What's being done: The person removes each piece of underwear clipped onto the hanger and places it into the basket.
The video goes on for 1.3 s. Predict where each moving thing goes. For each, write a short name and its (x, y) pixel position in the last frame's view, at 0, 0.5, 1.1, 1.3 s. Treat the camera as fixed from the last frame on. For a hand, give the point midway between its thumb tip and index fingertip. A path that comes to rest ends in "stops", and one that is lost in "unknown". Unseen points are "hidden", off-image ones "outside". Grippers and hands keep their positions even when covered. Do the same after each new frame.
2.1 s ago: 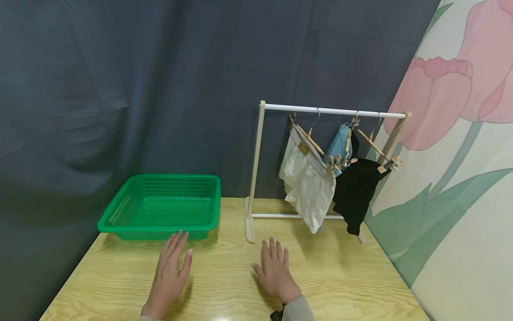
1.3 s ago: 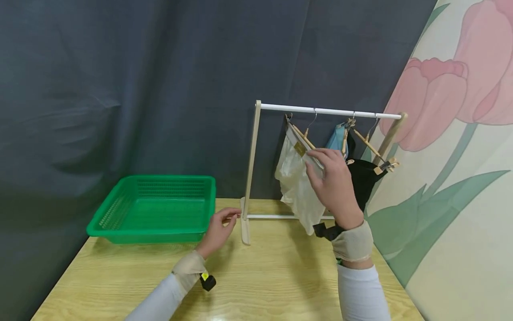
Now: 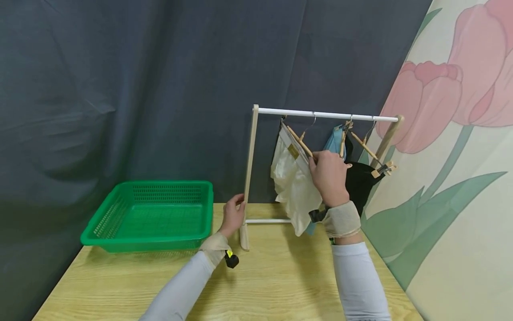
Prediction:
white underwear: (296, 183) (295, 182) (297, 188) (295, 199)
wooden clip hanger: (301, 143) (301, 140) (305, 148) (305, 159)
right hand: (319, 163) (316, 156) (322, 167) (323, 179)

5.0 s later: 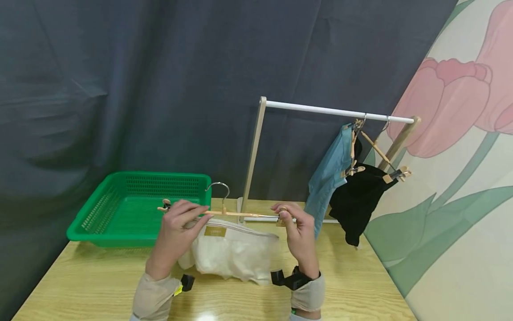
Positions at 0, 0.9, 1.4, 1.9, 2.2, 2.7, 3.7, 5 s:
white underwear: (231, 253) (209, 268) (212, 268) (210, 269) (210, 269) (211, 269) (208, 265) (209, 263)
wooden clip hanger: (224, 213) (226, 214) (230, 216) (232, 216) (233, 215) (235, 215) stops
left hand: (216, 214) (219, 215) (222, 216) (225, 217) (225, 212) (200, 199) (198, 203) (196, 201)
right hand: (283, 214) (278, 201) (248, 214) (247, 219) (248, 218) (251, 217) stops

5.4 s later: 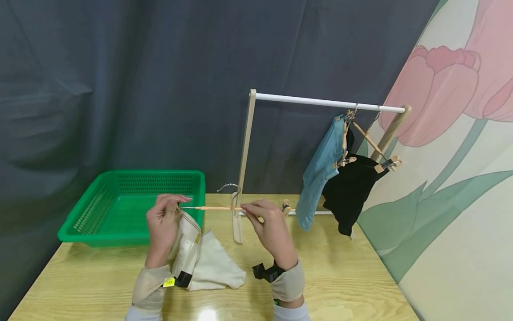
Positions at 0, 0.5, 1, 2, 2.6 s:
white underwear: (203, 260) (203, 261) (212, 270) stops
wooden clip hanger: (232, 209) (232, 208) (233, 207) (273, 211) (290, 175)
left hand: (186, 198) (185, 199) (186, 197) (220, 185) (245, 180)
right hand: (247, 210) (247, 209) (248, 208) (286, 215) (302, 180)

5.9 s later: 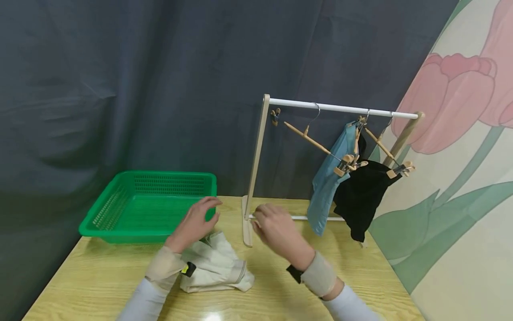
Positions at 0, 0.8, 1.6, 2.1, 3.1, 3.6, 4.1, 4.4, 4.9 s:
white underwear: (215, 266) (197, 263) (195, 277) (203, 288) (223, 209) (178, 198) (169, 191) (170, 197) (180, 220)
left hand: (228, 208) (121, 208) (98, 217) stops
right hand: (259, 219) (209, 266) (210, 272) (218, 277) (239, 204) (190, 194) (177, 184) (177, 190) (188, 211)

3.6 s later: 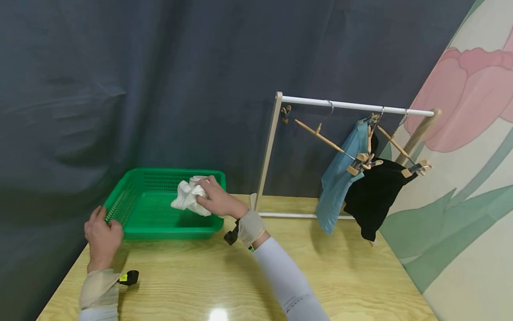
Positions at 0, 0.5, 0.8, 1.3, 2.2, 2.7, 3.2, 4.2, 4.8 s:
white underwear: (189, 197) (180, 189) (180, 195) (190, 218) (187, 219) (186, 217) (190, 217) stops
left hand: (112, 213) (110, 214) (110, 214) (111, 213) (110, 213) (110, 212) (131, 203) (263, 195) (265, 179)
right hand: (200, 192) (187, 183) (187, 188) (198, 209) (205, 215) (204, 208) (243, 225) (387, 175) (386, 150)

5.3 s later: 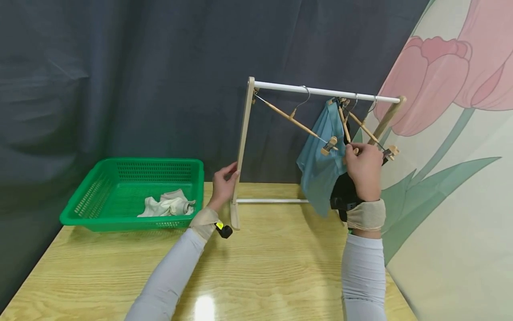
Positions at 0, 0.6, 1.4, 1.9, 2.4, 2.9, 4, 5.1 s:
light blue underwear: (320, 160) (319, 158) (317, 171) (301, 204) (287, 220) (283, 229) (236, 229) (234, 231)
wooden clip hanger: (345, 126) (345, 123) (342, 143) (310, 175) (278, 196) (271, 201) (227, 197) (225, 197)
left hand: (244, 167) (244, 167) (244, 167) (244, 167) (247, 183) (258, 198) (224, 200) (222, 200)
right hand: (353, 144) (357, 144) (356, 169) (332, 197) (314, 209) (313, 216) (282, 191) (281, 196)

